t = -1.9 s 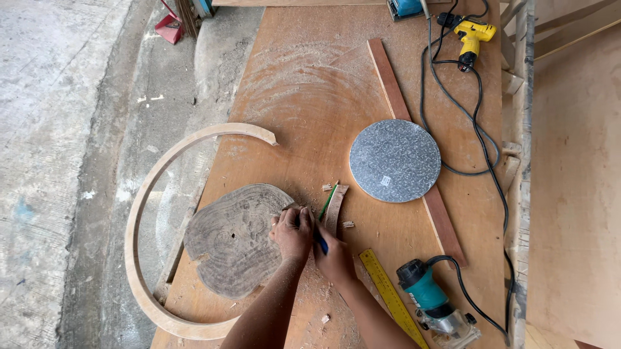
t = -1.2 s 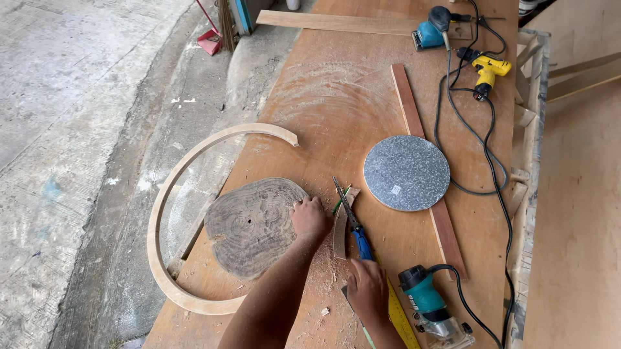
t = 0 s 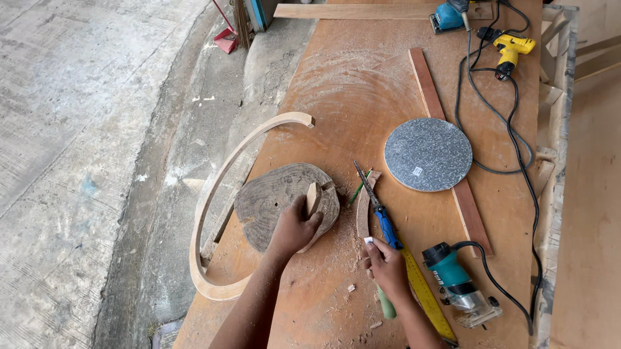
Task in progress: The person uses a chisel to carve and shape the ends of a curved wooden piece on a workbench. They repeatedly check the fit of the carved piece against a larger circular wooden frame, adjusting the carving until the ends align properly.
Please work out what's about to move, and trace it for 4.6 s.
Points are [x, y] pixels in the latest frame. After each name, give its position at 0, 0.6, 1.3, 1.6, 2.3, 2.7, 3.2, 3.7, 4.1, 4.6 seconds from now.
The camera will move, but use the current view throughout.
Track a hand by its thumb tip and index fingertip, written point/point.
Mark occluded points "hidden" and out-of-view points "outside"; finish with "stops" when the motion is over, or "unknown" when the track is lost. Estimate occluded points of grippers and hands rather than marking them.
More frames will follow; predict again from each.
large C-shaped wooden ring: [206, 194] [209, 205] [207, 208] [210, 205] [209, 196] [204, 198] [202, 197] [202, 191] [203, 207] [206, 217]
green-handled chisel: [382, 291] [300, 282] [312, 301] [321, 301] [327, 291] [318, 287] [317, 288] [318, 289] [316, 290] [314, 295]
left hand: [318, 213]/[312, 212] [293, 233]/[278, 231] [300, 246]/[290, 246] [302, 247]/[291, 248] [307, 242]/[288, 249] [302, 239]/[288, 249] [301, 241]/[291, 249] [299, 242]/[291, 252] [296, 243]/[287, 251] [294, 249]/[281, 255]
right hand: [368, 246]/[362, 242] [287, 238]/[279, 232] [295, 252]/[288, 253] [298, 254]/[293, 253] [304, 246]/[301, 247] [300, 243]/[296, 242] [300, 244]/[298, 246] [298, 246]/[292, 245] [294, 248]/[285, 246] [291, 254]/[281, 239]

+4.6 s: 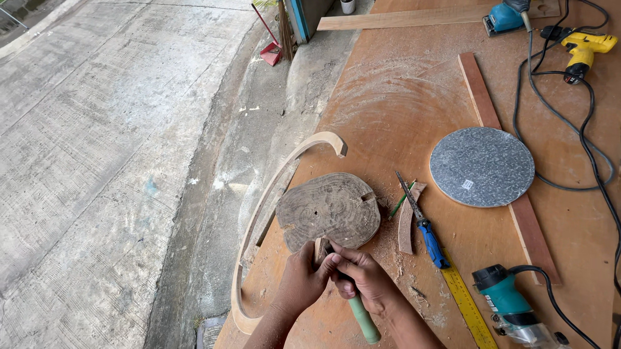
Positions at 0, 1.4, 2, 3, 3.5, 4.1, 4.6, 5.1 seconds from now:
large C-shaped wooden ring: [253, 219] [250, 215] [228, 233] [203, 234] [183, 111] [156, 93] [172, 105] [165, 106]
green-handled chisel: [355, 302] [345, 308] [385, 265] [376, 292] stops
left hand: [335, 255]/[323, 259] [338, 250]/[326, 267] [326, 268]/[319, 286] [319, 315]/[319, 306] [325, 235]/[311, 215] [240, 232]/[238, 231] [250, 193]/[243, 192] [267, 198]/[260, 201]
right hand: [332, 259]/[323, 244] [334, 255]/[326, 243] [385, 264]/[384, 252] [337, 183]/[346, 176] [369, 165]/[380, 160] [385, 159]/[398, 155] [385, 164]/[405, 153] [392, 159]/[418, 147]

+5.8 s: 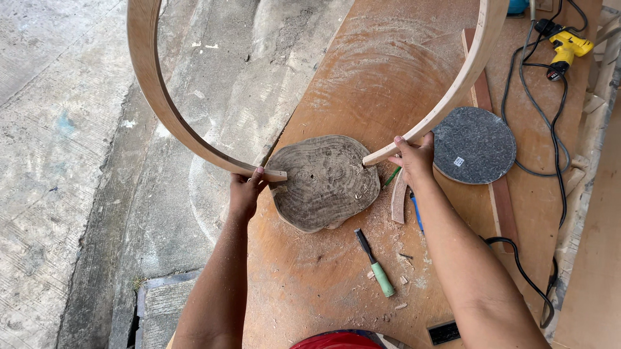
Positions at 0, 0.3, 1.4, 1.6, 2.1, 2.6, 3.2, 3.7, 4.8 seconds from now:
large C-shaped wooden ring: [143, 29] [132, 31] [176, 210] [184, 202] [200, 178] [207, 182] [205, 173] [209, 171] [213, 166]
blue-handled hand saw: [415, 206] [415, 206] [415, 206] [415, 206] [415, 186] [415, 205] [377, 231] [377, 222] [375, 233]
right hand: [398, 134]/[420, 127] [401, 134]/[421, 127] [348, 156]/[353, 142] [348, 155]/[349, 141] [420, 191]/[423, 179] [404, 229]/[419, 208] [370, 252]/[384, 233] [371, 244]/[383, 224] [366, 253]/[381, 234]

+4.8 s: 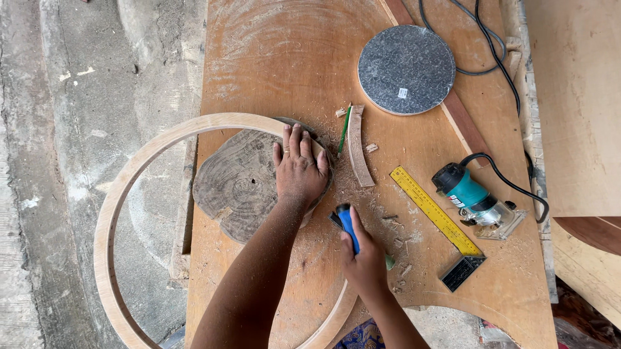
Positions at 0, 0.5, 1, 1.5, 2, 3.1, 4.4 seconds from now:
large C-shaped wooden ring: [104, 228] [104, 225] [101, 230] [104, 238] [106, 231] [99, 232] [116, 227]
blue-handled hand saw: [343, 212] [337, 187] [337, 188] [336, 188] [338, 182] [331, 176] [336, 173]
left hand: [323, 154]/[305, 134] [324, 154]/[306, 135] [319, 149]/[306, 133] [320, 148]/[304, 129] [318, 149]/[305, 129] [318, 147]/[307, 129] [320, 141]/[303, 128]
right hand: [344, 235]/[352, 206] [340, 215]/[346, 188] [340, 207]/[346, 180] [342, 212]/[345, 181] [337, 206]/[343, 177] [336, 199]/[340, 171] [345, 199]/[346, 171]

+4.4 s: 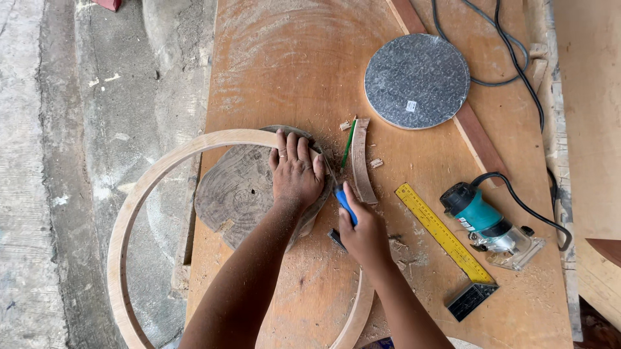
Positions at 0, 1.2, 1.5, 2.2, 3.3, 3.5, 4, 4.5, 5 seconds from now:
large C-shaped wooden ring: [118, 242] [117, 253] [118, 253] [115, 256] [110, 261] [110, 261] [113, 257] [113, 251] [116, 249]
blue-handled hand saw: [339, 191] [338, 189] [346, 207] [354, 228] [347, 221] [337, 191] [338, 189] [349, 221] [346, 209]
right hand: [347, 218]/[349, 189] [342, 215]/[345, 187] [351, 231]/[356, 200] [358, 248]/[360, 216] [349, 237]/[356, 206] [341, 216]/[347, 185] [344, 217]/[348, 186] [353, 238]/[357, 206] [351, 229]/[357, 198]

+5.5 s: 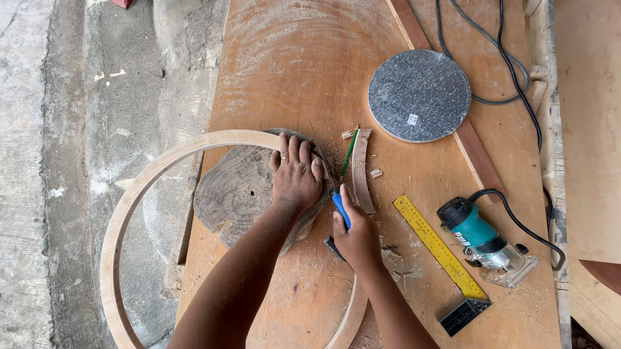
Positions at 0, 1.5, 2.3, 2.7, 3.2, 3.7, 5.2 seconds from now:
large C-shaped wooden ring: [111, 242] [114, 245] [114, 248] [109, 257] [102, 263] [106, 262] [117, 253]
blue-handled hand saw: [336, 196] [360, 221] [351, 224] [349, 218] [337, 194] [351, 227] [352, 209]
left hand: [318, 161]/[307, 144] [318, 161]/[308, 145] [321, 160]/[309, 145] [320, 161]/[308, 145] [319, 158]/[306, 141] [321, 158]/[309, 141] [312, 149]/[298, 135]
right hand: [338, 220]/[345, 189] [359, 246]/[367, 215] [355, 244]/[358, 213] [352, 238]/[356, 208] [340, 217]/[346, 187] [352, 242]/[358, 212] [356, 228]/[355, 198]

